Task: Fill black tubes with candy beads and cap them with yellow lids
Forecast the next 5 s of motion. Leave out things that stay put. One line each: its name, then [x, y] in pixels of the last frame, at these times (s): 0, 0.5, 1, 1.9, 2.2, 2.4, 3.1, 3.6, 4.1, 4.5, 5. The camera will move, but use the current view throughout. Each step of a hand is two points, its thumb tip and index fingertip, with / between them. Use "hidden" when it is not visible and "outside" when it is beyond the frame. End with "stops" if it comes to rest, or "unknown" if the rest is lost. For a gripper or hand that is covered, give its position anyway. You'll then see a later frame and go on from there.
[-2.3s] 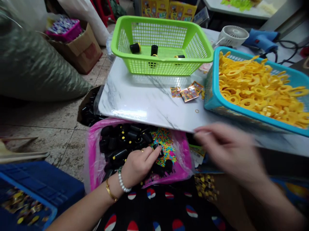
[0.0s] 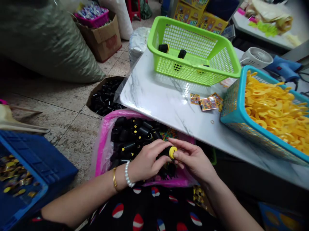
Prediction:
black tube: [167, 152] hidden hidden [158, 146] [164, 142] [168, 140] [173, 116] [173, 113] [173, 116] [172, 115] [174, 118]
yellow lid: [173, 153] [168, 170] [159, 169] [165, 142] [165, 148] [179, 139] [179, 115] [179, 114] [179, 117] [178, 114] [179, 118]
left hand: [168, 157]/[175, 147] [166, 156]/[170, 161] [161, 151]/[165, 160] [166, 137]/[174, 139] [164, 140]/[173, 140] [171, 146]/[180, 129] [174, 121]/[180, 115] [175, 120]/[180, 116] [175, 121]/[178, 112] [176, 121]/[178, 114] [179, 124]/[180, 118]
right hand: [173, 155]/[169, 141] [163, 160]/[162, 144] [161, 157]/[159, 144] [178, 143]/[173, 133] unknown

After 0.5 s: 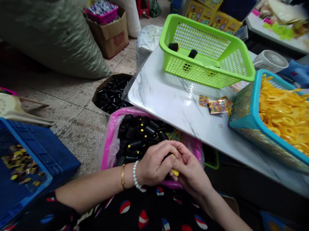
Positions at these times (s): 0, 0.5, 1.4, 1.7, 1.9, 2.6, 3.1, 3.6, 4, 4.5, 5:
black tube: hidden hidden [168, 145] [174, 142] [177, 140] [181, 118] [182, 116] [182, 118] [181, 118] [181, 120] [181, 117]
yellow lid: [175, 171] [166, 169] [174, 142] [173, 148] [189, 141] [188, 116] [188, 114] [188, 118] [187, 115] [188, 119] [188, 114]
left hand: [174, 157]/[178, 162] [168, 152]/[172, 161] [176, 137]/[183, 140] [173, 140]/[181, 141] [180, 147]/[190, 131] [183, 122]/[189, 115] [183, 120]/[189, 116] [183, 121]/[187, 113] [184, 122]/[187, 115] [188, 125]/[188, 119] [185, 123]/[193, 118]
right hand: [170, 160]/[169, 144] [168, 157]/[165, 144] [188, 145]/[182, 134] unknown

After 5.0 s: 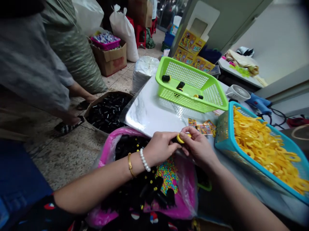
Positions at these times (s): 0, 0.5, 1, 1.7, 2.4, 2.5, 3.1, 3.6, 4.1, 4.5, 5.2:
black tube: [175, 139] [178, 142] [181, 143] [173, 142] [178, 142] [177, 142] [166, 135] [183, 82] stops
black tube: hidden hidden hidden hidden hidden hidden hidden hidden hidden [162, 161] [174, 164]
left hand: [179, 147]/[185, 142] [180, 146]/[183, 143] [180, 146]/[182, 144] [183, 147]/[185, 139] [181, 146]/[183, 140] [181, 146]/[182, 142] [172, 143]/[179, 141] [172, 162]/[173, 164] [156, 159]/[165, 150] [159, 162]/[157, 160] [173, 173]/[178, 161]
right hand: [181, 134]/[184, 136] [179, 139]/[184, 139] [177, 140]/[184, 137] [185, 137]/[185, 139] [180, 140]/[180, 138] [182, 143]/[180, 136] [177, 140]/[178, 137] [237, 110]/[240, 111] [248, 134]/[245, 132] [176, 168]/[172, 168] [174, 172]/[173, 166]

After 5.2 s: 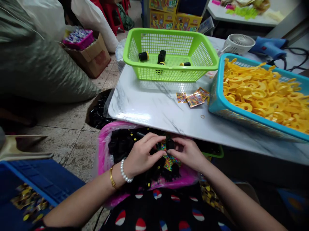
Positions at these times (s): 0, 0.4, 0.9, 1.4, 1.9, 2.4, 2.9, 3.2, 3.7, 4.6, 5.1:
black tube: [163, 144] [156, 144] [157, 147] [162, 151] [158, 119] [162, 121] [163, 121] [166, 121] [165, 122] stops
left hand: [164, 152]/[166, 139] [160, 148]/[161, 142] [158, 149]/[160, 143] [162, 156]/[167, 143] [160, 122]/[162, 113] [162, 125]/[161, 115] [163, 125]/[162, 114] [164, 126]/[163, 116] [163, 126]/[162, 119] [163, 119]/[165, 122] [162, 124]/[165, 114]
right hand: [169, 150]/[168, 145] [176, 150]/[170, 146] [169, 154]/[166, 151] [167, 156]/[166, 146] [244, 92]/[242, 92] [237, 97]/[243, 97] [170, 112]/[167, 111] [162, 115]/[162, 117] [161, 120]/[157, 115] [155, 119]/[164, 118] [164, 121]/[168, 119]

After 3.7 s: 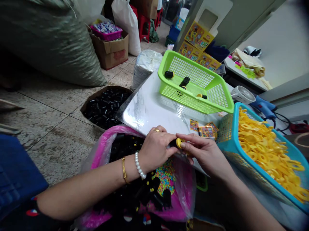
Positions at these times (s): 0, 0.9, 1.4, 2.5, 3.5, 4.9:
black tube: [173, 143] [172, 142] [171, 142] [170, 142] [198, 83] [198, 83]
yellow lid: [179, 143] [180, 141] [176, 141] [174, 141] [195, 86] [195, 86]
left hand: [177, 149]/[177, 142] [183, 145]/[182, 147] [179, 148]/[185, 139] [179, 148]/[186, 142] [167, 168]/[166, 170] [169, 165]/[173, 166]
right hand: [181, 145]/[175, 137] [177, 143]/[181, 143] [186, 148]/[185, 144] [178, 140]/[176, 138] [257, 129]/[254, 123] [169, 177]/[165, 176]

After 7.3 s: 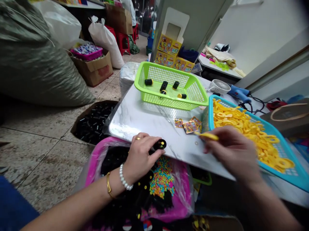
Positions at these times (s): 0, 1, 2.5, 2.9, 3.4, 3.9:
black tube: [160, 144] [160, 146] [158, 145] [173, 116] [194, 72] [186, 94]
yellow lid: [209, 136] [166, 144] [163, 141] [158, 140] [193, 78] [187, 96]
left hand: [162, 151]/[162, 142] [160, 150]/[161, 143] [161, 150]/[166, 139] [161, 140]/[165, 137] [163, 163]/[163, 166] [148, 162]/[157, 160]
right hand: [204, 138]/[209, 135] [157, 144]/[157, 139] [155, 140]/[162, 141] [155, 138]/[157, 134] [208, 85]/[201, 78] [155, 183]/[151, 172]

